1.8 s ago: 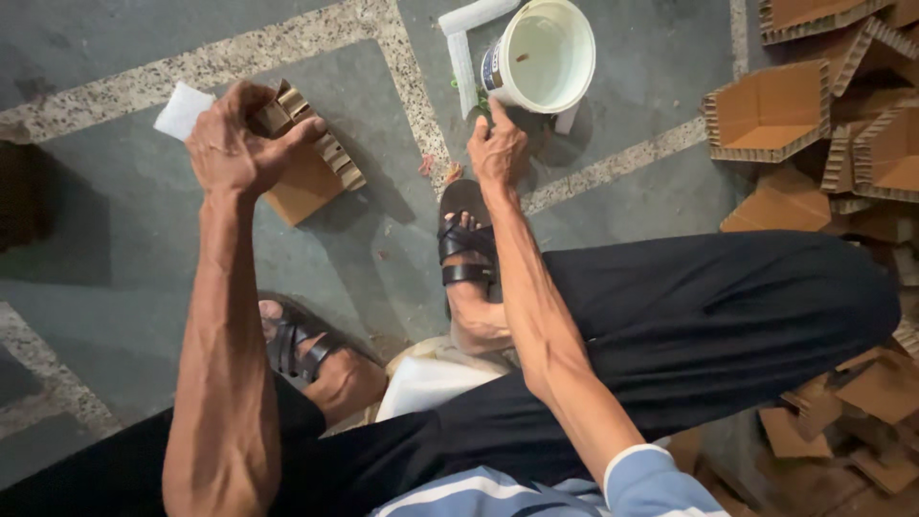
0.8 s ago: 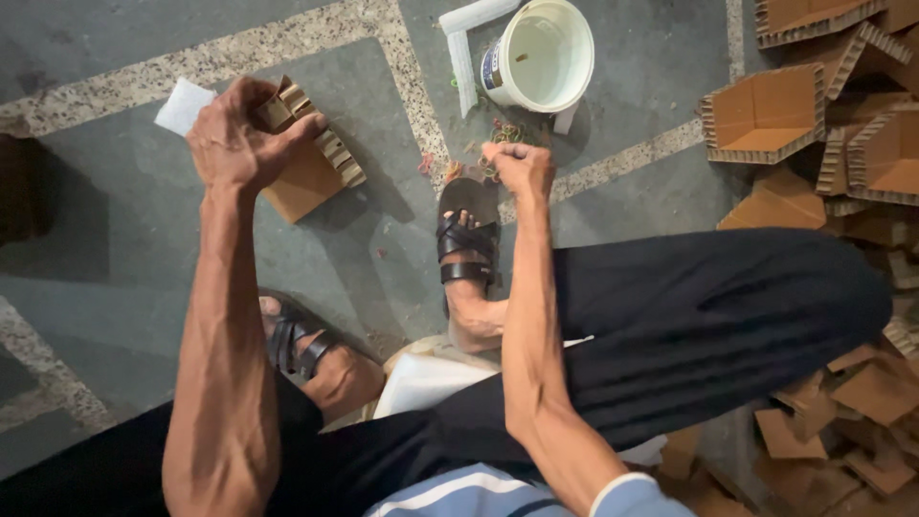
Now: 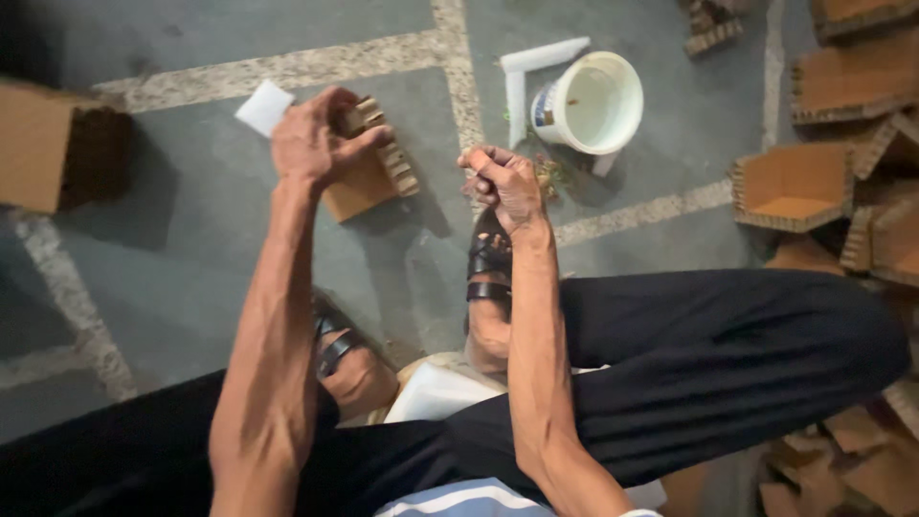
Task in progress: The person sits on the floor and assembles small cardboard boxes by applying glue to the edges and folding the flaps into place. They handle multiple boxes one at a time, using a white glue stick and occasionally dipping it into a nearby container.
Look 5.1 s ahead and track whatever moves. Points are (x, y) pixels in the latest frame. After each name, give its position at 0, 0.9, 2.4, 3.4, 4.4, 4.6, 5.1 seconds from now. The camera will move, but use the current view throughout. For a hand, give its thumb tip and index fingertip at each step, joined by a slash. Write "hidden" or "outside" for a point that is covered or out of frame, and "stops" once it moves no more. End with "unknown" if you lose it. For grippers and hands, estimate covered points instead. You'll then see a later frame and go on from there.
folded honeycomb cardboard corner box: (366, 165) (347, 163) (374, 157) (132, 190) (191, 186) (167, 224) (218, 320)
small white foam piece: (264, 108) (264, 108) (264, 108) (264, 108) (252, 125) (251, 233) (316, 360)
yellow rubber band: hidden (347, 169) hidden (131, 186) (220, 196) (221, 241) (279, 348)
left hand: (387, 138)/(355, 105) (266, 165)/(280, 133) (375, 137)/(305, 88) (98, 228)/(103, 218) (147, 235)/(114, 212) (149, 288)/(115, 264) (222, 386)/(165, 368)
right hand: (471, 154)/(464, 160) (423, 125)/(424, 154) (385, 209)/(401, 170) (298, 145)/(289, 117) (285, 148)/(236, 88) (295, 254)/(216, 188) (345, 380)/(286, 323)

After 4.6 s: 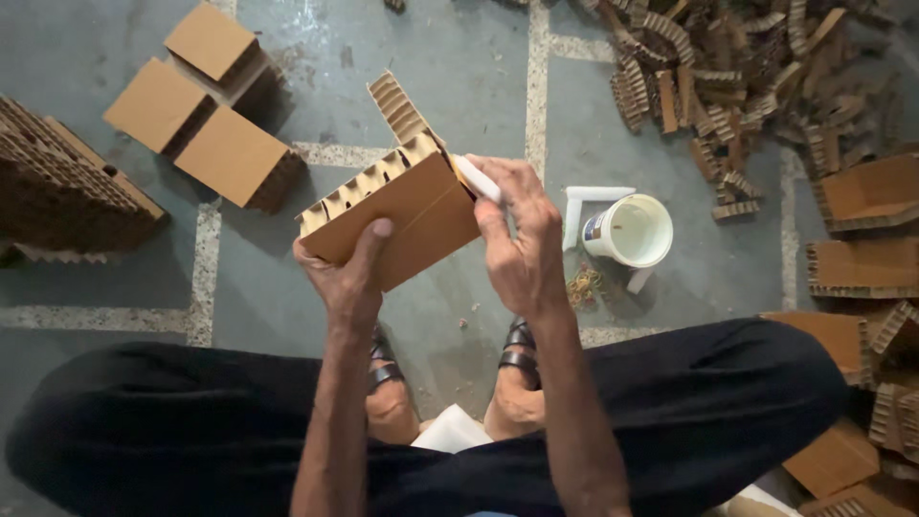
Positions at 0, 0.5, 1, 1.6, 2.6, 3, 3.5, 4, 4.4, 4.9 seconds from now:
folded honeycomb cardboard corner box: (395, 201) (396, 261) (390, 271) (368, 253) (390, 265) (398, 268) (426, 264) stops
small white foam piece: (477, 178) (478, 250) (471, 268) (508, 229) (476, 269) (480, 267) (504, 248) stops
yellow rubber band: (424, 211) (430, 280) (425, 291) (398, 264) (437, 274) hidden hidden hidden hidden hidden
left hand: (384, 221)/(367, 210) (396, 286)/(362, 274) (378, 302)/(342, 292) (326, 307)/(334, 289) (381, 304)/(358, 269) (403, 303)/(381, 280) (439, 302)/(427, 288) (446, 306)/(435, 293) stops
right hand: (485, 199)/(469, 158) (481, 280)/(473, 227) (481, 296)/(469, 245) (523, 251)/(513, 212) (494, 286)/(473, 257) (499, 285)/(477, 262) (519, 266)/(503, 243) stops

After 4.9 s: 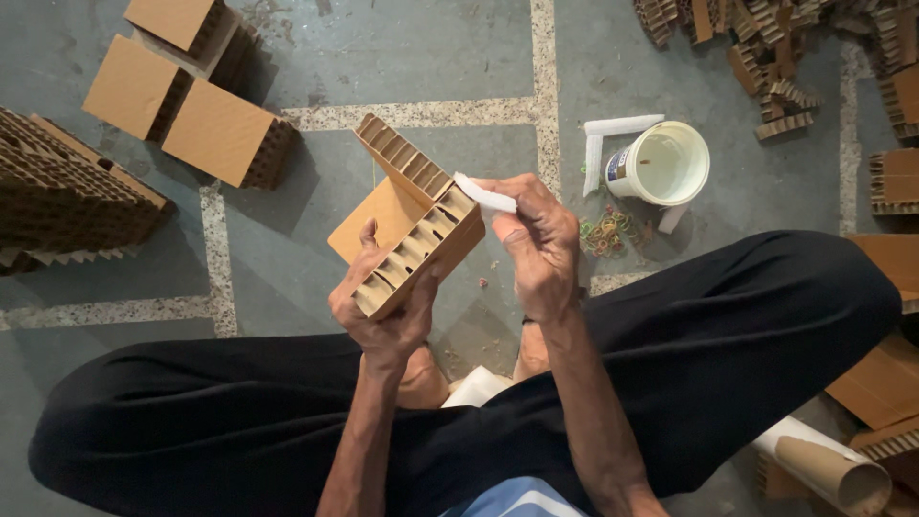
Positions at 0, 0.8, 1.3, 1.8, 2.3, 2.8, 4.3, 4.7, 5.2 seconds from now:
folded honeycomb cardboard corner box: (409, 220) (404, 217) (398, 219) (395, 227) (388, 227) (373, 216) (410, 210) (414, 212) (415, 219)
small white foam piece: (485, 194) (480, 190) (465, 198) (464, 209) (469, 220) (483, 224) (475, 182) stops
yellow rubber band: hidden hidden (429, 230) (426, 242) (418, 237) (402, 206) hidden hidden hidden
left hand: (431, 264)/(416, 248) (418, 256)/(405, 241) (396, 248)/(370, 222) (391, 254)/(370, 231) (380, 250)/(362, 236) (353, 246)/(343, 239) (428, 254)/(414, 238) (439, 255)/(421, 242) (445, 256)/(428, 246)
right hand: (502, 216)/(476, 191) (497, 213)/(474, 190) (481, 211)/(461, 189) (480, 223)/(465, 206) (486, 230)/(472, 215) (505, 231)/(489, 219) (496, 209)/(478, 171) (485, 233)/(476, 174) (487, 231)/(476, 175)

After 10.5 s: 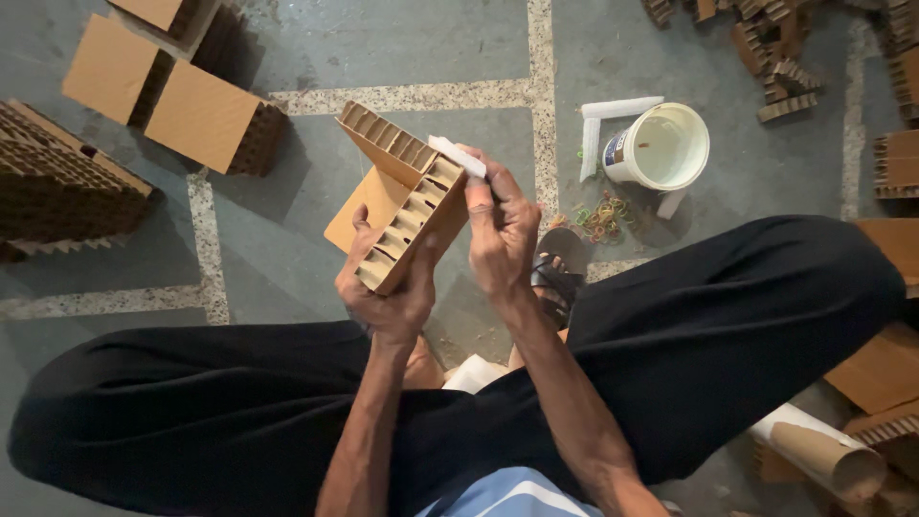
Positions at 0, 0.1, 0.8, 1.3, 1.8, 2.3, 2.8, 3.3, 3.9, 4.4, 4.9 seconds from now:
folded honeycomb cardboard corner box: (399, 198) (404, 196) (364, 191) (363, 196) (368, 190) (356, 188) (355, 189) (373, 196) (340, 192) (349, 175) (394, 174)
small white foam piece: (458, 157) (466, 149) (418, 180) (418, 186) (457, 162) (427, 190) (443, 181) (525, 151) (464, 201) (468, 227) (468, 227)
yellow rubber band: hidden hidden (396, 192) (397, 194) (401, 181) (385, 180) (369, 180) (351, 212) (318, 183) (337, 173) hidden
left hand: (425, 236)/(412, 222) (413, 234)/(399, 220) (349, 233)/(341, 218) (350, 233)/(340, 221) (349, 228)/(348, 219) (333, 230)/(330, 218) (317, 238)/(316, 215) (283, 247)/(319, 203) (270, 225)/(300, 188) (304, 209)/(322, 184) (421, 289)/(452, 271)
right hand: (474, 180)/(461, 153) (487, 170)/(476, 141) (442, 196)/(431, 161) (441, 202)/(429, 166) (479, 177)/(471, 143) (451, 204)/(441, 170) (472, 197)/(456, 165) (545, 158)/(538, 131) (453, 232)/(464, 175) (396, 242)/(418, 186) (447, 188)/(464, 197)

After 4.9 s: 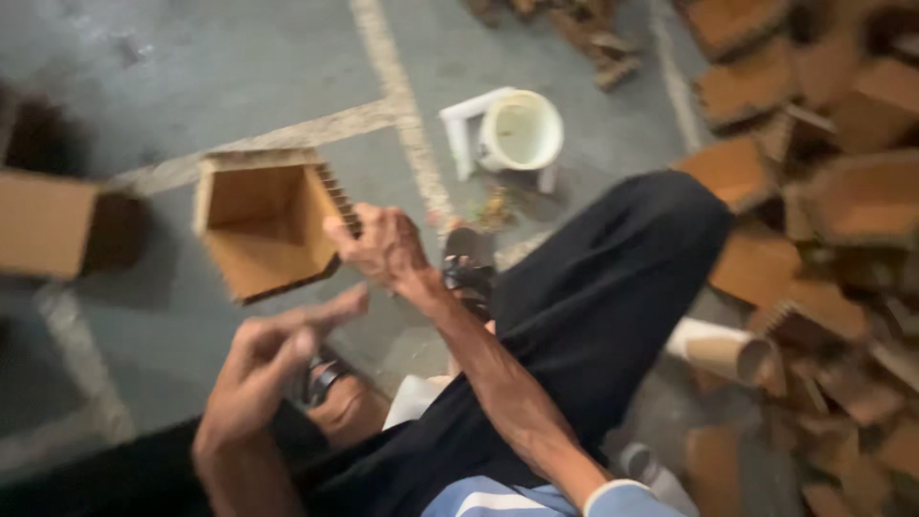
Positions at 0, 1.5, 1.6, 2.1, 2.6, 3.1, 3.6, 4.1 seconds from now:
three-panel honeycomb cardboard blank: (43, 223) (43, 223) (43, 223) (43, 223) (91, 219) (101, 184) (279, 167) (335, 148)
left hand: (315, 335)/(350, 306) (131, 233)/(75, 275) (103, 243)/(50, 302) (99, 259)/(67, 283) (166, 248)/(67, 217) (210, 180)/(165, 202) (396, 287)/(308, 235) (476, 324)/(424, 257)
right hand: (332, 223)/(354, 226) (370, 222)/(382, 199) (370, 229)/(381, 206) (351, 258)/(358, 235) (362, 272)/(368, 249) (285, 280)/(288, 198) (366, 212)/(364, 193) (384, 187)/(387, 157)

